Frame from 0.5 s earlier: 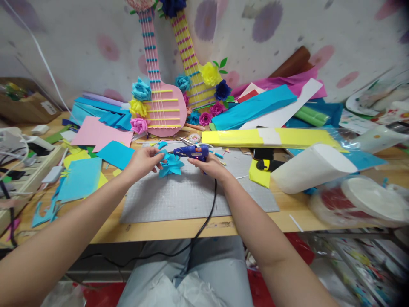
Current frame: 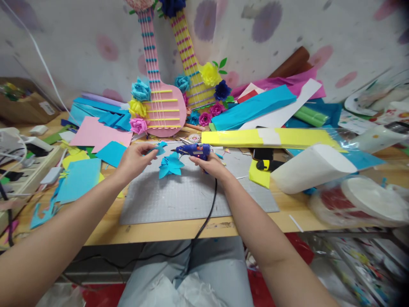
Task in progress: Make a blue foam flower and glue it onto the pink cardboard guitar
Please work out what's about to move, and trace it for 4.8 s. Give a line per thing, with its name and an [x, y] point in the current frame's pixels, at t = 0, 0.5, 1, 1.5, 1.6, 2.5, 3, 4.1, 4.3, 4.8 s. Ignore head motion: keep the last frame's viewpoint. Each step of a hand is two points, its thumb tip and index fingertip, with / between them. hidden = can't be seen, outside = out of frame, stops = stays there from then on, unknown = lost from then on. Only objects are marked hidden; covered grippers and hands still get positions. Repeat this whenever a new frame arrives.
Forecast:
blue hot glue gun: [196, 151] [203, 145] [202, 144] [202, 144] [203, 144] [203, 144] [203, 143] [211, 139] stops
blue foam petal: [159, 150] [159, 158] [161, 159] [160, 160] [161, 159] [159, 160] [160, 163] [154, 167] stops
left hand: [159, 151]/[159, 151] [159, 162]/[165, 161] [159, 162]/[167, 163] [158, 163]/[168, 164] [156, 164]/[169, 162] [167, 163]/[157, 150] [165, 158]/[160, 150] [163, 151]/[164, 154] [152, 150]/[151, 154] [141, 169]/[134, 165]
right hand: [190, 157]/[193, 161] [195, 149]/[198, 155] [195, 149]/[198, 156] [195, 149]/[198, 156] [195, 149]/[199, 156] [195, 149]/[200, 157] [195, 148]/[200, 155] [204, 142]/[205, 151] stops

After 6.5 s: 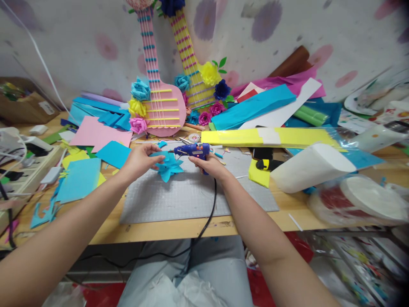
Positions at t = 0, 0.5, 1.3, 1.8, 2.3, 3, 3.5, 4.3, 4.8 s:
blue hot glue gun: [194, 150] [195, 149] [193, 153] [197, 148] [203, 143] stops
blue foam petal: [160, 155] [159, 155] [159, 153] [154, 149] [151, 151] [160, 158] stops
left hand: [167, 158]/[162, 152] [166, 157]/[160, 152] [167, 154]/[160, 150] [162, 152]/[160, 148] [158, 154]/[156, 152] [165, 155]/[166, 144] [164, 157]/[167, 146] [168, 161]/[167, 145] [168, 161]/[167, 146]
right hand: [189, 157]/[193, 163] [189, 157]/[194, 163] [188, 160]/[190, 164] [191, 155]/[196, 160] [195, 149]/[201, 158] stops

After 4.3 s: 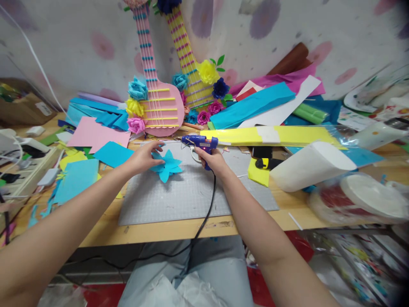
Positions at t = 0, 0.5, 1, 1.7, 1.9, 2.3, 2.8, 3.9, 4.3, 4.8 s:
blue foam flower: [167, 166] [167, 166] [168, 166] [169, 154] stops
blue foam petal: hidden hidden hidden hidden [136, 160] hidden hidden [136, 160] [154, 164] [155, 168]
left hand: [166, 162]/[165, 145] [166, 162]/[165, 146] [167, 158]/[166, 149] [157, 152]/[155, 147] [141, 141]/[141, 145] [157, 144]/[159, 149] [160, 143]/[163, 144] [144, 163]/[139, 159] [157, 163]/[153, 160] [155, 171]/[151, 173]
right hand: [194, 148]/[200, 156] [194, 148]/[199, 156] [194, 148]/[199, 157] [193, 148]/[198, 155] [195, 147]/[199, 156] [200, 142]/[203, 153] stops

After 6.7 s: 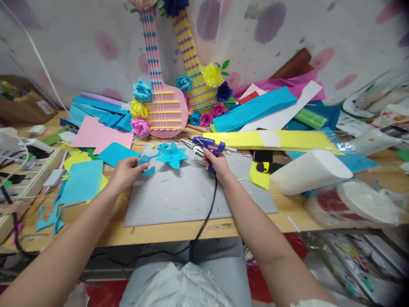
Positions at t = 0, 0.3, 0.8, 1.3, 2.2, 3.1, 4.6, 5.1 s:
blue hot glue gun: [208, 145] [208, 145] [208, 145] [208, 146] [208, 145] [198, 154] [198, 153] [202, 151]
blue foam petal: [144, 159] [144, 158] [145, 158] [145, 154] [144, 149] [168, 155] [170, 154] [167, 148]
left hand: [151, 163]/[146, 167] [151, 161]/[147, 165] [149, 160]/[148, 165] [151, 154]/[146, 159] [149, 149]/[146, 154] [171, 157]/[163, 162] [172, 157]/[165, 162] [171, 152]/[168, 155]
right hand: [203, 149]/[205, 157] [202, 149]/[204, 158] [202, 149]/[203, 158] [202, 149]/[203, 159] [202, 149]/[203, 158] [192, 161]/[194, 164] [193, 160]/[194, 163] [196, 156]/[200, 163]

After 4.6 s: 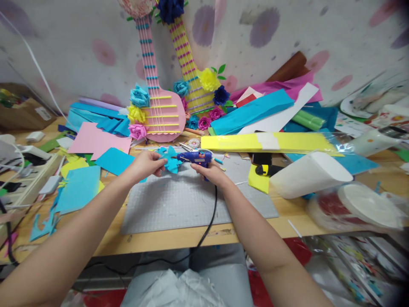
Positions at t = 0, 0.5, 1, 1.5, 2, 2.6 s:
blue hot glue gun: [196, 158] [199, 155] [206, 148] [207, 148] [209, 147] [211, 146]
blue foam petal: [167, 159] [164, 153] [159, 148] [155, 150] [159, 150] [161, 150]
left hand: [169, 162]/[163, 167] [169, 157]/[166, 160] [159, 151]/[160, 159] [152, 152]/[160, 145] [161, 146]/[157, 129] [165, 150]/[156, 142]
right hand: [190, 164]/[192, 167] [193, 160]/[198, 168] [201, 153]/[204, 162] [201, 153]/[203, 162] [202, 152]/[205, 160] [204, 150]/[206, 159]

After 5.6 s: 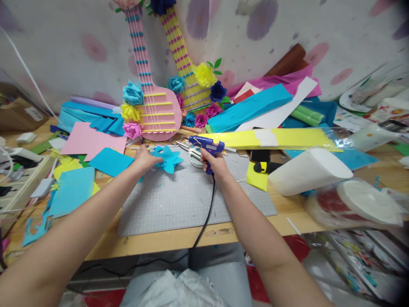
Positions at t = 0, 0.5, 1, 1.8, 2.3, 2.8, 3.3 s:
blue foam petal: [136, 179] [136, 179] [136, 179] [136, 179] [136, 179] [137, 177] [131, 162]
left hand: [163, 159]/[150, 145] [165, 159]/[154, 147] [158, 156]/[151, 150] [163, 160]/[152, 148] [151, 158]/[145, 152] [143, 177]/[135, 176] [137, 156]/[130, 156]

